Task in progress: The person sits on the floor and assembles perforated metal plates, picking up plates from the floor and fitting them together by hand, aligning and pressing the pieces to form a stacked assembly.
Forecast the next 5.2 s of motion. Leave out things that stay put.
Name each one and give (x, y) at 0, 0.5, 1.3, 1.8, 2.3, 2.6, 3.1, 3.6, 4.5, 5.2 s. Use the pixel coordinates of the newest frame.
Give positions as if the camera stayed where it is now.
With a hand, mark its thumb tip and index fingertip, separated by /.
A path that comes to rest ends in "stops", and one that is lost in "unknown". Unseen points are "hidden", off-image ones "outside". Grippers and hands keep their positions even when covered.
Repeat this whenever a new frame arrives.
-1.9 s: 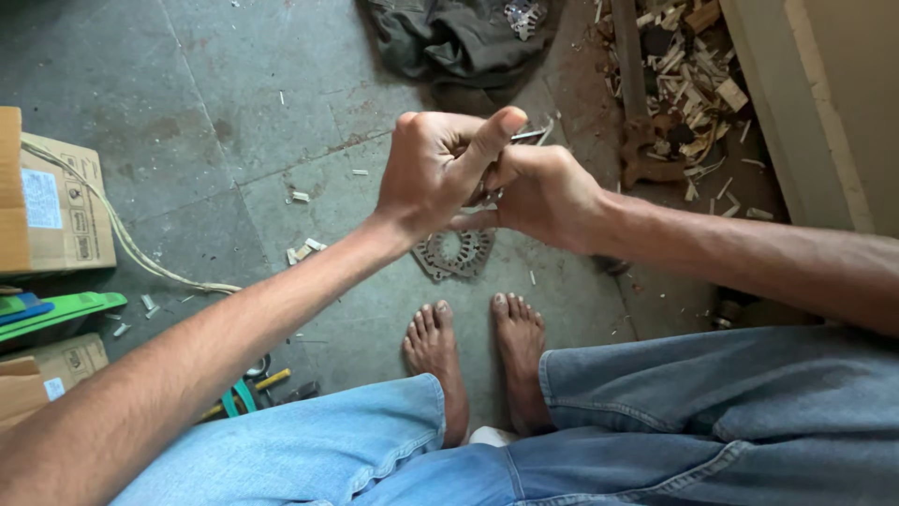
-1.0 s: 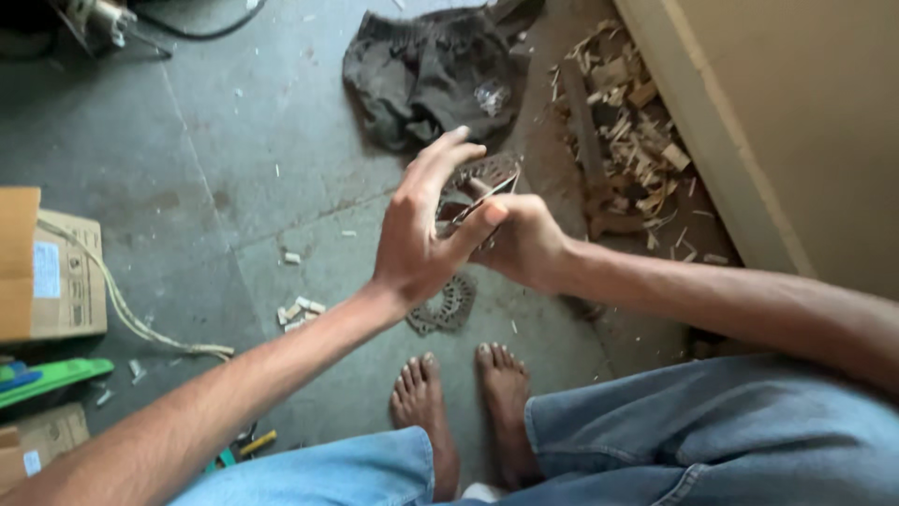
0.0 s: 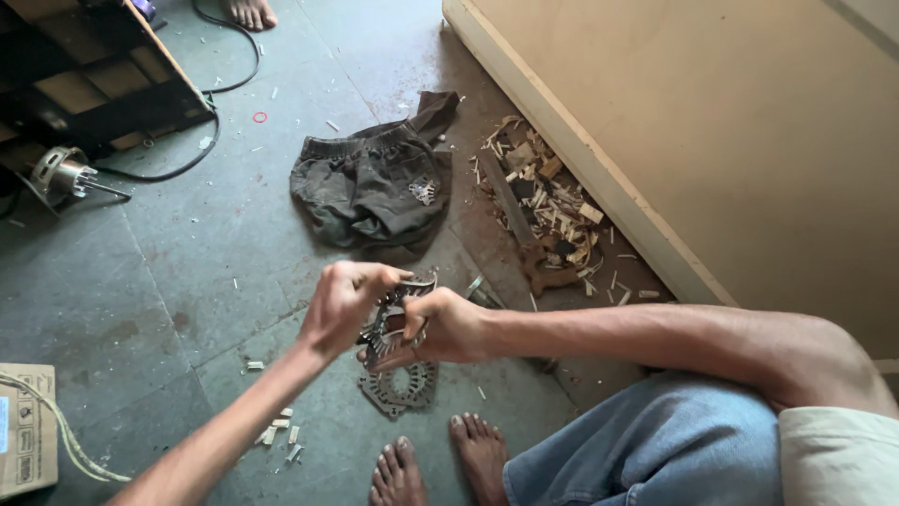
thin bent perforated metal plate: (389, 302) (402, 274) (389, 293) (396, 304) (333, 280) (384, 298) (337, 370) (332, 298) stops
perforated metal plate stack: (403, 320) (408, 294) (404, 307) (404, 321) (404, 311) (454, 356) (485, 376) (482, 375) (431, 340) (424, 355)
left hand: (396, 274)/(405, 266) (401, 266)/(379, 282) (416, 279)/(414, 275) (416, 287)/(403, 294) (306, 230)/(330, 274) (378, 309)/(355, 304) (333, 381)/(330, 378) (315, 343)/(288, 312) (443, 391)/(402, 297) (429, 397)/(408, 323)
right hand: (411, 323)/(383, 323) (408, 299)/(383, 290) (414, 319)/(391, 314) (419, 331)/(407, 338) (423, 335)/(371, 306) (444, 383)/(444, 376) (510, 394)/(483, 362) (504, 396)/(470, 362) (429, 330)/(425, 340) (432, 319)/(426, 358)

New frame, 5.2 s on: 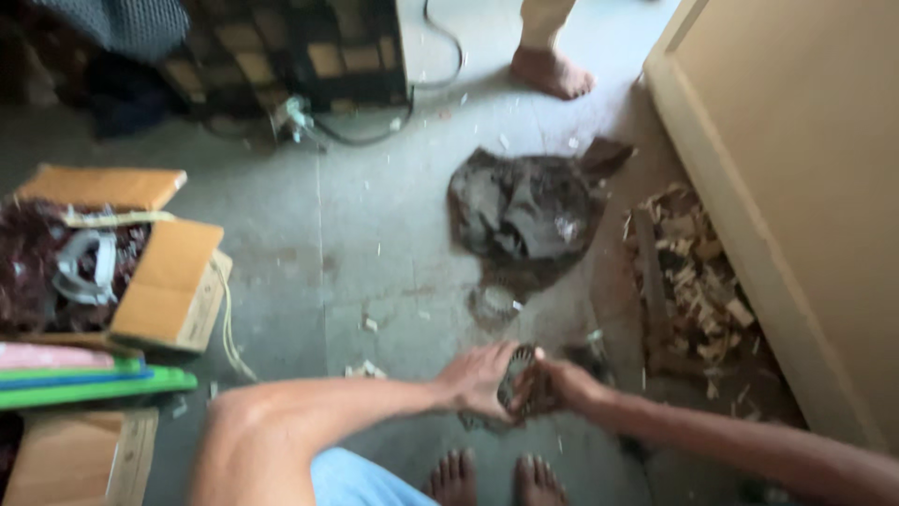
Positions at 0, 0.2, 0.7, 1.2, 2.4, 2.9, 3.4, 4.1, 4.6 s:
left hand: (517, 425)/(519, 346) (514, 421)/(520, 344) (529, 417)/(514, 350) (535, 390)/(523, 368) (527, 427)/(513, 366) (531, 439)/(518, 378) (513, 342)/(519, 397) (543, 386)/(526, 345) (536, 386)/(527, 358)
right hand: (538, 352)/(519, 385) (532, 350)/(512, 382) (527, 369)/(509, 374) (523, 372)/(520, 380) (535, 424)/(527, 415) (540, 420)/(529, 418) (521, 392)/(512, 386) (521, 402)/(524, 399) (531, 404)/(522, 402)

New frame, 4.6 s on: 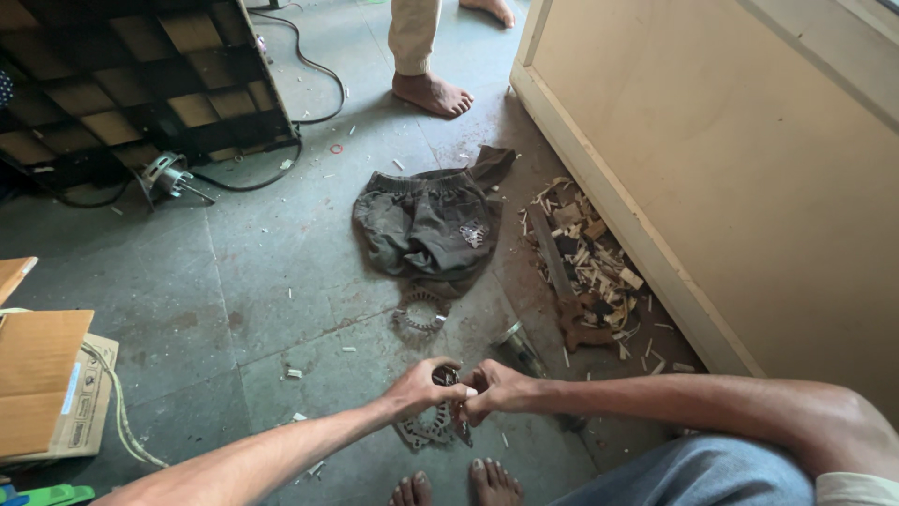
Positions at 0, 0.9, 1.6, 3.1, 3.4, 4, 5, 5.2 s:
perforated metal plate stack: (455, 398) (484, 331) (497, 335) (491, 359) stops
perforated square metal plate: (426, 423) (426, 423) (426, 423) (432, 410) (432, 405) (426, 402) (423, 396) (422, 385)
left hand: (467, 392)/(457, 367) (388, 464)/(377, 426) (388, 458)/(379, 416) (390, 454)/(406, 416) (402, 486)/(443, 442) (397, 458)/(432, 434) (435, 430)/(450, 415) (431, 396)/(434, 386)
right hand: (465, 411)/(458, 412) (480, 332)/(491, 329) (485, 334)/(491, 332) (479, 343)/(491, 359) (475, 348)/(482, 360) (482, 358)/(489, 370) (473, 361)/(483, 372) (469, 359)/(480, 373)

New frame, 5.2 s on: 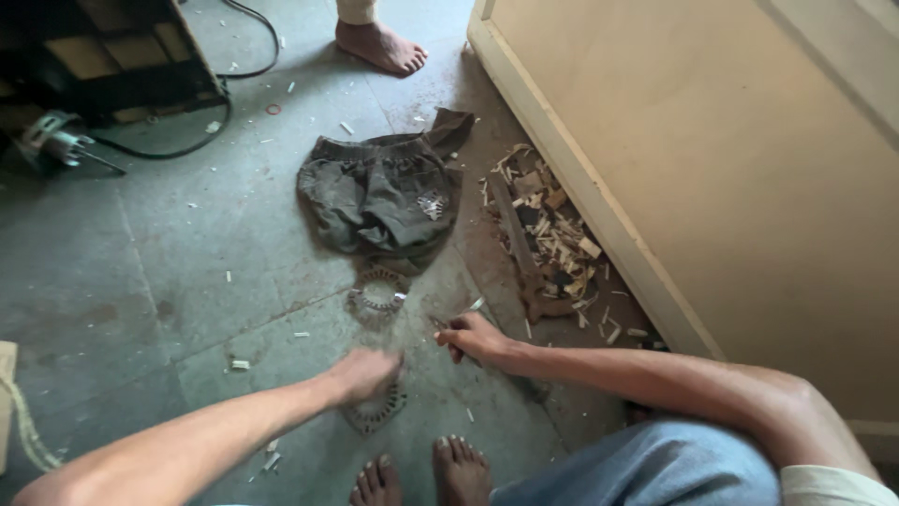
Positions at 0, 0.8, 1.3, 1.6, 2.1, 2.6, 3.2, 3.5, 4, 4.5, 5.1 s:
perforated metal plate stack: (449, 337) (550, 89) (420, 216) (425, 207) (441, 169) (410, 199) (428, 265) (426, 282) (446, 294) (443, 287) (415, 329)
perforated square metal plate: (379, 379) (394, 184) (349, 242) (357, 251) (381, 227) (377, 239) (391, 265) (394, 283) (402, 292) (404, 293) (391, 329)
left hand: (392, 373)/(394, 362) (303, 119)/(341, 150) (311, 328)/(304, 246) (378, 330)/(338, 231) (411, 311)/(373, 209) (420, 306)/(369, 205) (407, 315)/(383, 216) (411, 326)/(392, 219) (425, 344)/(398, 212) (463, 431)/(372, 178) (291, 313)/(342, 267)
right hand: (430, 335)/(440, 347) (594, 145)/(521, 81) (409, 343)/(387, 204) (411, 315)/(394, 191) (425, 272)/(422, 167) (412, 282)/(412, 202) (395, 365)/(395, 133) (402, 313)/(392, 161) (412, 364)/(405, 162) (429, 388)/(403, 162) (365, 361)/(373, 224)

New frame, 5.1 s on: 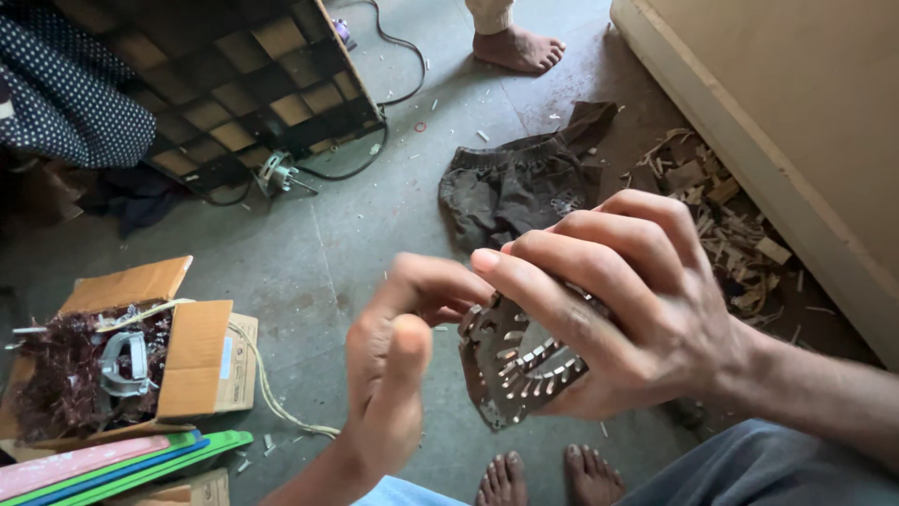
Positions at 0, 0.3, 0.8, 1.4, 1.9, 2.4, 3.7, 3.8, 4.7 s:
perforated metal plate stack: (531, 351) (555, 339) (550, 329) (557, 332) (560, 334) (558, 331) (555, 356) (555, 358) (623, 359)
perforated square metal plate: (513, 346) (537, 333) (531, 323) (541, 328) (543, 330) (541, 326) (541, 352) (543, 355) (505, 338)
left hand: (419, 334)/(467, 286) (485, 353)/(515, 329) (478, 339)/(529, 310) (492, 356)/(546, 324) (493, 353)/(551, 324) (491, 355)/(544, 324) (390, 325)/(567, 274) (389, 326)/(566, 272) (464, 344)/(542, 242)
right hand: (487, 374)/(490, 252) (510, 313)/(515, 240) (498, 316)/(509, 229) (515, 317)/(522, 239) (523, 307)/(526, 237) (539, 308)/(560, 199) (524, 350)/(547, 278) (520, 365)/(547, 282) (555, 467)/(631, 201)

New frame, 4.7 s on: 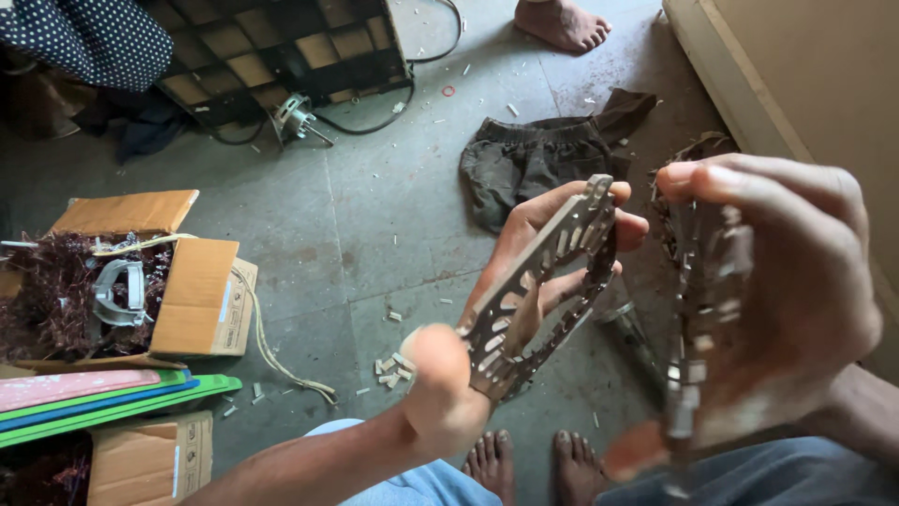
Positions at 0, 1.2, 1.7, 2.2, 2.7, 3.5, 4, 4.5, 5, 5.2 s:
perforated metal plate stack: (700, 330) (644, 338) (685, 318) (651, 322) (643, 294) (608, 314) (613, 331) (617, 330) (612, 335) (610, 336)
perforated square metal plate: (542, 292) (600, 338) (620, 324) (591, 328) (573, 297) (552, 325) (555, 341) (562, 341) stops
left hand: (505, 285)/(592, 192) (657, 438)/(573, 227) (702, 443)/(616, 190) (666, 396)/(604, 193) (600, 352)/(605, 176) (584, 375)/(533, 211) (618, 392)/(540, 226) (663, 470)/(547, 223) (624, 492)/(559, 260) (662, 466)/(565, 257)
right hand: (592, 449)/(734, 140) (614, 460)/(667, 206) (601, 400)/(736, 178) (597, 389)/(669, 181) (582, 409)/(670, 158) (587, 382)/(650, 210) (595, 372)/(660, 222) (581, 387)/(658, 215) (586, 411)/(663, 212) (578, 403)/(666, 215)

